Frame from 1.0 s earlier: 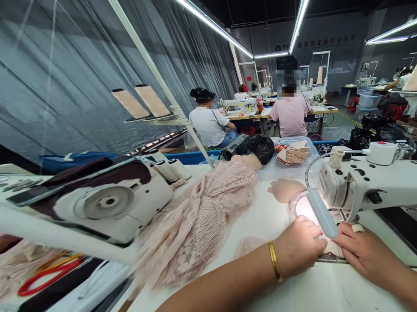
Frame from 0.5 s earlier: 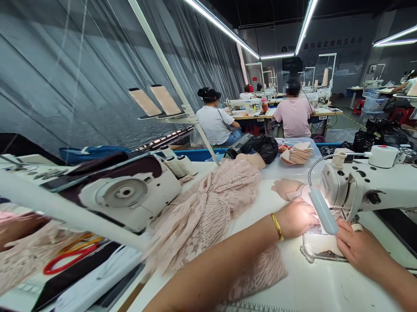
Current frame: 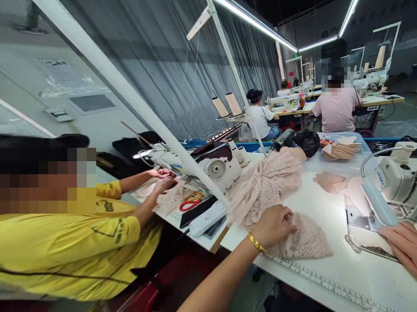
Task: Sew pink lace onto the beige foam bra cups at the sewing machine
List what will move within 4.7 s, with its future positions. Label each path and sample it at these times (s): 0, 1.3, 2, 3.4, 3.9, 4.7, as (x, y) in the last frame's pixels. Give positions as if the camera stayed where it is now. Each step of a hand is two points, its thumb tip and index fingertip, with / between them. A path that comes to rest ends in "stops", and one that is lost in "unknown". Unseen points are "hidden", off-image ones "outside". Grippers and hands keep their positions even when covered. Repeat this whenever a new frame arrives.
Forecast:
pink lace piece: (303, 237) (338, 256) (340, 252) (332, 217) (328, 213) (332, 205)
left hand: (297, 224)/(294, 216) (324, 212)/(325, 214) (316, 175)/(316, 175) (341, 242)/(333, 231) (351, 233)/(347, 235) (362, 230)/(356, 226)
right hand: (387, 245)/(376, 237) (358, 245)/(357, 250) (358, 226)/(353, 222) (361, 238)/(352, 240) (385, 241)/(365, 234) (382, 237)/(369, 235)

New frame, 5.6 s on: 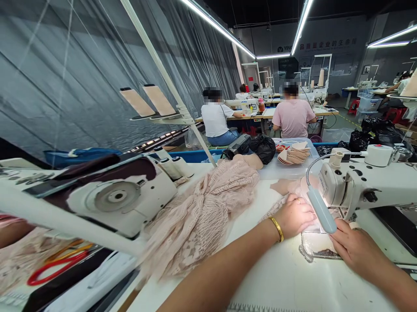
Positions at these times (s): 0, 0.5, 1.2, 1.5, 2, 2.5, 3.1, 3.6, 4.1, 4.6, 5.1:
pink lace piece: (292, 205) (289, 237) (308, 298) (309, 283) (314, 270) (316, 268) (329, 283) (339, 273) (339, 274) (329, 266) (325, 258)
left hand: (313, 224)/(313, 225) (322, 307)/(322, 285) (297, 300)/(305, 262) (289, 269)/(296, 252) (301, 262)/(309, 248) (313, 258)/(318, 245) (311, 283)/(311, 290) (329, 271)/(332, 280) (330, 271)/(335, 281) (317, 249)/(316, 255) (300, 243)/(305, 244)
right hand: (335, 236)/(329, 243) (317, 245)/(313, 230) (338, 276)/(324, 240) (331, 281)/(332, 242) (331, 278)/(336, 241) (332, 276)/(336, 241) (333, 241)/(324, 251) (339, 235)/(329, 240) (341, 237)/(326, 237) (343, 235)/(327, 236) (344, 236)/(333, 238)

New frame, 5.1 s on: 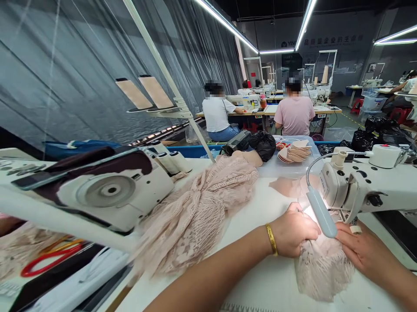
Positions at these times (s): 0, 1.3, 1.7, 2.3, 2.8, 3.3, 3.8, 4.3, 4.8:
pink lace piece: (323, 260) (316, 231) (321, 236) (318, 228) (315, 225) (315, 223) stops
left hand: (298, 244)/(303, 246) (312, 269)/(309, 242) (308, 247)/(318, 244) (303, 234)/(314, 242) (304, 236)/(312, 238) (304, 234)/(310, 236) (307, 235)/(309, 237) (307, 235)/(309, 235) (308, 239)/(308, 238)
right hand: (343, 239)/(332, 240) (341, 236)/(330, 235) (340, 233)/(334, 241) (338, 243)/(334, 252) (335, 234)/(324, 225) (338, 234)/(328, 226) (342, 227)/(335, 227) (342, 229)/(341, 234) (338, 241)/(327, 235)

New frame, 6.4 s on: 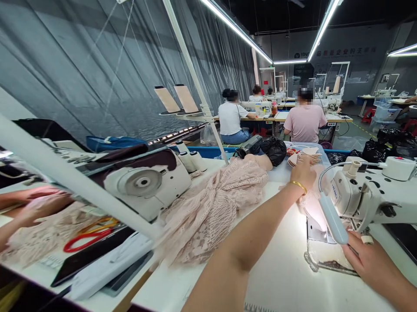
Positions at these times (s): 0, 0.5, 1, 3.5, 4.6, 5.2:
pink lace piece: (311, 206) (303, 214) (306, 218) (263, 269) (268, 275) (276, 267)
beige foam bra cup: (306, 184) (292, 215) (303, 216) (273, 244) (289, 250) (291, 258)
left hand: (310, 168)/(310, 164) (295, 237)/(298, 243) (322, 243)/(325, 243) (285, 262)/(291, 238) outside/(298, 268) (259, 271)/(271, 248)

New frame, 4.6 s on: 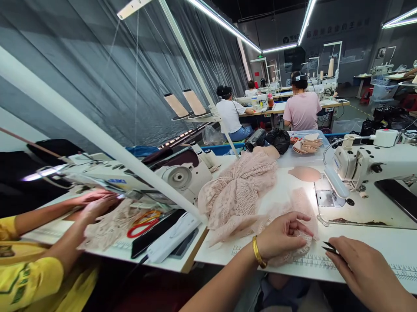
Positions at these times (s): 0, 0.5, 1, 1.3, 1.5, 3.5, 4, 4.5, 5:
pink lace piece: (288, 232) (293, 227) (287, 223) (289, 222) (296, 241) (286, 225) (286, 225) (286, 225) (315, 231)
black thread snips: (331, 249) (355, 236) (396, 235) stops
stack of beige foam cups: (268, 153) (268, 153) (268, 153) (268, 153) (268, 153) (272, 163) (276, 177) (277, 175) (275, 172)
left hand: (311, 247)/(311, 222) (282, 226)/(288, 212) (316, 264)/(312, 240) (317, 242)/(311, 232) (310, 218)/(301, 223) (269, 174)/(274, 159) (269, 180)/(274, 174) (270, 180)/(273, 171) (309, 228)/(315, 230)
right hand: (333, 252)/(330, 250) (355, 241)/(353, 235) (309, 223)/(302, 226) (317, 225)/(314, 230) (329, 215)/(330, 225) unknown

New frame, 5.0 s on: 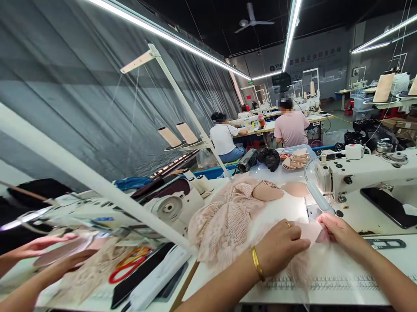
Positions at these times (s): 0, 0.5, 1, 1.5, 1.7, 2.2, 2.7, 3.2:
pink lace piece: (309, 250) (308, 256) (299, 224) (296, 221) (296, 220) (297, 221) (299, 216) (301, 206)
left hand: (301, 246)/(308, 248) (315, 246)/(308, 237) (313, 243)/(311, 243) (316, 233)/(312, 236) (317, 232)/(315, 234) (321, 232)/(319, 233) (322, 231)/(318, 232) (323, 223)/(319, 223)
right hand: (318, 216)/(317, 231) (330, 237)/(322, 235) (328, 232)/(318, 238) (335, 232)/(323, 234) (336, 232)/(325, 235) (340, 231)/(332, 237) (338, 228)/(326, 229) (336, 221)/(328, 223)

